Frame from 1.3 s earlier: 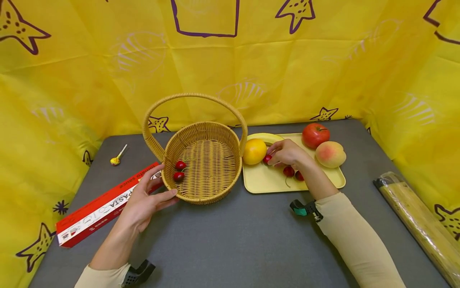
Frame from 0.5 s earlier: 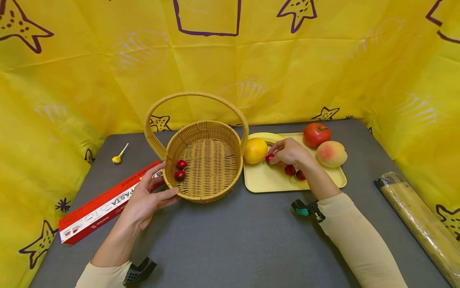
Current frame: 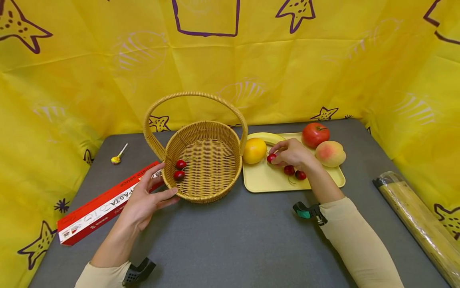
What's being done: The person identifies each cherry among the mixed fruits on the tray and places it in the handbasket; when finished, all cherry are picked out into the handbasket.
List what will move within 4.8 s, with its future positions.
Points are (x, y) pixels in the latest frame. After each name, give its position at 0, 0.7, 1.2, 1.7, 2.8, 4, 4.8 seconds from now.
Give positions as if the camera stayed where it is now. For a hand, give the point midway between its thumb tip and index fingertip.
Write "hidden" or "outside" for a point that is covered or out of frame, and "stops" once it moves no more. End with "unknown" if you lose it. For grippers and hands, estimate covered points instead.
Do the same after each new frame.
red cherry: (272, 158) (275, 155) (272, 152) (267, 150) (225, 156) (190, 139) (189, 140)
right hand: (269, 159) (272, 156) (271, 153) (265, 150) (222, 157) (186, 139) (184, 139)

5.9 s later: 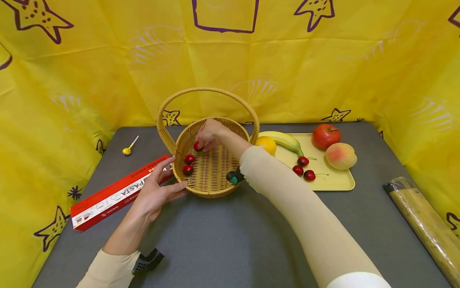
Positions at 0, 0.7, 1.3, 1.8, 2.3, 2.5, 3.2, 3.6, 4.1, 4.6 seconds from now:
right hand: (194, 144) (192, 146) (194, 145) (193, 143) (190, 145) (190, 147) (198, 152) (219, 153) (251, 154) (284, 145)

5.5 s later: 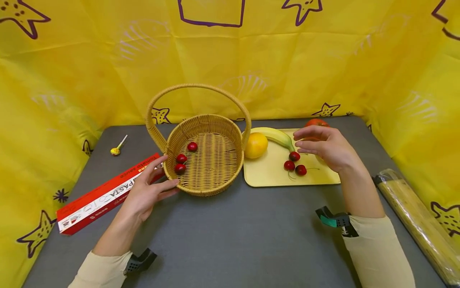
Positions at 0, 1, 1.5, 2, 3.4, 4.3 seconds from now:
right hand: (295, 140) (298, 148) (295, 152) (293, 157) (293, 154) (289, 151)

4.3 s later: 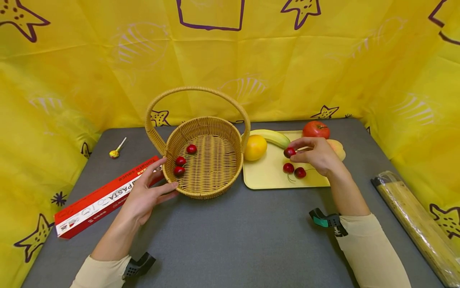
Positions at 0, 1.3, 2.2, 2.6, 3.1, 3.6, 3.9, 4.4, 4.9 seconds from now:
red cherry: (289, 152) (268, 152) (227, 150) (209, 146) (193, 137) (187, 128) (187, 128) (188, 138) (189, 144)
right hand: (288, 153) (267, 152) (225, 151) (207, 147) (191, 136) (183, 128) (184, 129) (185, 137) (186, 145)

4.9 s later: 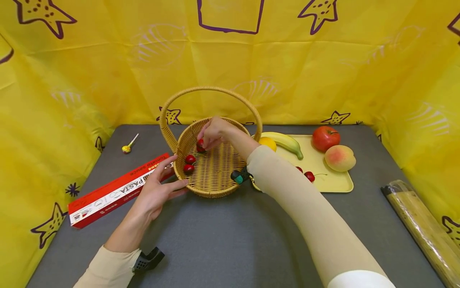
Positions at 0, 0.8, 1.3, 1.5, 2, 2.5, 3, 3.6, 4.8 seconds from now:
red cherry: (201, 143) (202, 152) (204, 156) stops
right hand: (198, 143) (199, 150) (200, 150) (200, 150) (199, 147) (196, 143) (199, 146) (211, 152) (250, 155)

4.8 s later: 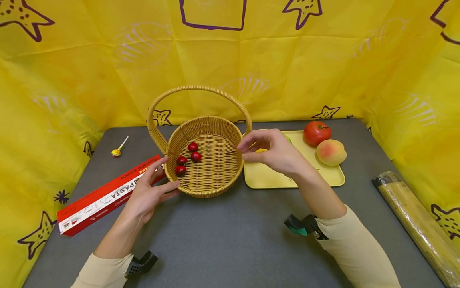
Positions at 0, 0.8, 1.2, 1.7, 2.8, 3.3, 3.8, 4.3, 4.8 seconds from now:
red cherry: (289, 167) (289, 167) (289, 167) (289, 167) (289, 167) (289, 167) (288, 166) (288, 162) (287, 156)
right hand: (239, 154) (274, 148) (283, 148) (287, 149) (289, 160) (288, 167) (287, 167) (286, 163) (285, 158)

